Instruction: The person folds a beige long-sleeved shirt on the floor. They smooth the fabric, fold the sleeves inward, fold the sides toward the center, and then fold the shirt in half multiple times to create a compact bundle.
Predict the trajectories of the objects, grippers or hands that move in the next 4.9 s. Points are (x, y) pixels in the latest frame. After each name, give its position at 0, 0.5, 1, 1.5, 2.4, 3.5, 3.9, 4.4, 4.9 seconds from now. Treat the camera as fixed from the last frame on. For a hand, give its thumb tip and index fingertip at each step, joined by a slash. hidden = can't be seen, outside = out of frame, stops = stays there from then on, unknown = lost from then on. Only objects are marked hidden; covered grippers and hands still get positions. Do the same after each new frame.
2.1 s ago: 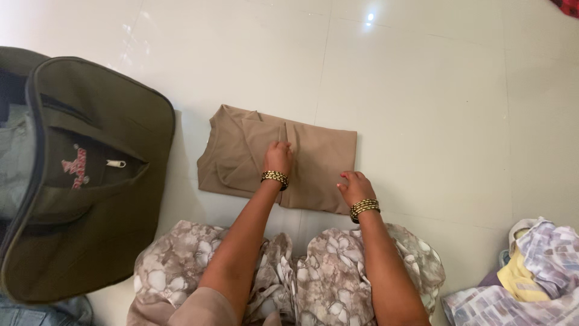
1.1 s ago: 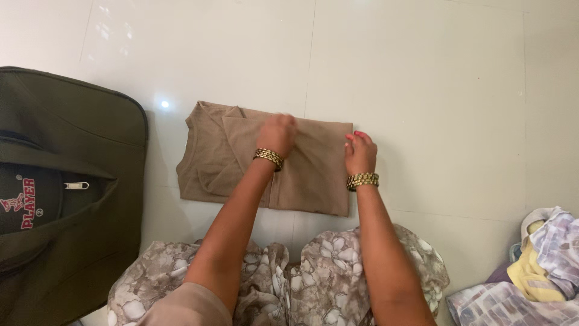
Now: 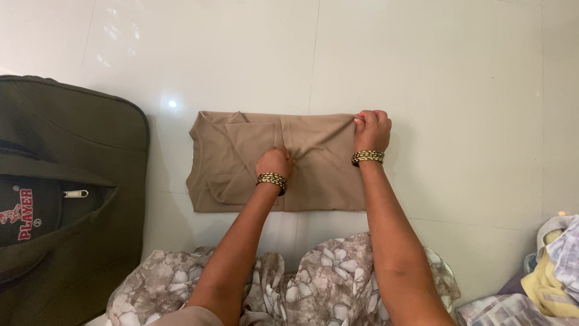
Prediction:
beige long-sleeved shirt: (279, 162) (274, 163) (276, 166) (276, 166) (276, 166) (276, 166) (291, 167) (296, 161) (332, 179)
left hand: (293, 162)/(286, 161) (312, 142)/(313, 140) (315, 149)/(312, 130) (304, 153)/(294, 130) (292, 206)/(291, 182) (282, 207)/(289, 191) (285, 203)/(288, 195) (295, 206)/(297, 192) (243, 189)/(240, 180)
right hand: (357, 119)/(360, 118) (349, 124)/(348, 123) (306, 135)/(307, 118) (350, 143)/(367, 127) (340, 186)/(354, 170) (360, 212)/(359, 205) (363, 189)/(381, 179) (367, 176)/(372, 173) (380, 178)/(389, 161)

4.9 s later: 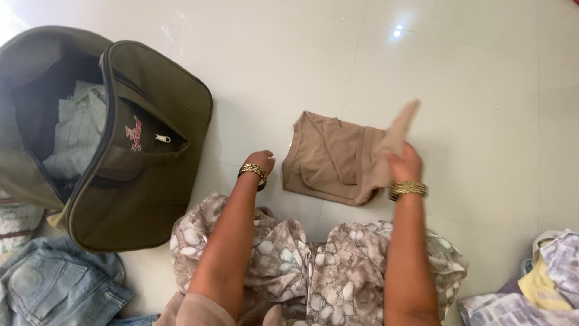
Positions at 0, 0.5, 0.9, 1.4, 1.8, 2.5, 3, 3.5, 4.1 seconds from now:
beige long-sleeved shirt: (348, 158) (315, 154) (327, 148) (328, 157) (326, 160) (331, 165) (328, 168) (326, 168) (325, 164)
left hand: (275, 160)/(272, 154) (276, 165)/(277, 161) (303, 178)/(301, 171) (299, 175)/(300, 167) (298, 195)/(299, 186) (286, 162)/(288, 155) (287, 159)/(289, 155) (295, 165)/(290, 155) (298, 180)/(288, 174)
right hand: (389, 155)/(396, 143) (288, 186)/(291, 173) (315, 180)/(320, 173) (346, 172)/(349, 166) (334, 203)/(327, 187) (308, 194)/(304, 184) (309, 188)/(309, 184) (312, 196)/(310, 192) (354, 182)/(357, 183)

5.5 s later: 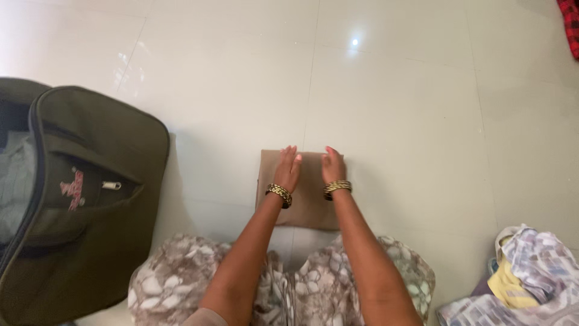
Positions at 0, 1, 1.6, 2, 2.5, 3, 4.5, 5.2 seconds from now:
left hand: (300, 158)/(295, 147) (286, 163)/(275, 146) (282, 177)/(273, 159) (302, 199)/(294, 180) (268, 183)/(253, 168) (290, 190)/(283, 171) (285, 163)/(273, 146) (273, 186)/(259, 169)
right hand: (324, 155)/(328, 147) (325, 161)/(336, 149) (321, 171)/(333, 158) (296, 194)/(301, 177) (326, 187)/(342, 176) (301, 186)/(309, 170) (329, 163)/(345, 153) (330, 187)/(344, 175)

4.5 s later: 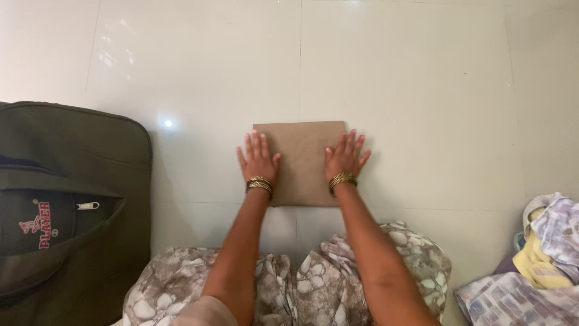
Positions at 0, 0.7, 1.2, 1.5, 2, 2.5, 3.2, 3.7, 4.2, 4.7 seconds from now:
beige long-sleeved shirt: (300, 164) (300, 164) (299, 166) (300, 166) (305, 178) (297, 174) (297, 174) (298, 173) (295, 168) (297, 167)
left hand: (278, 153)/(263, 135) (268, 182)/(249, 166) (270, 193)/(249, 174) (270, 190)/(257, 181) (268, 189)/(261, 173) (249, 167)/(245, 156) (275, 176)/(270, 170) (254, 152)/(247, 151) (241, 155)/(238, 155) (257, 169)/(251, 169)
right hand: (328, 147)/(345, 133) (331, 175)/(346, 159) (336, 183)/(347, 171) (333, 185)/(343, 183) (346, 191)/(353, 169) (363, 173)/(363, 158) (319, 179)/(318, 172) (335, 153)/(341, 156) (342, 145)/(345, 138) (337, 154)/(344, 153)

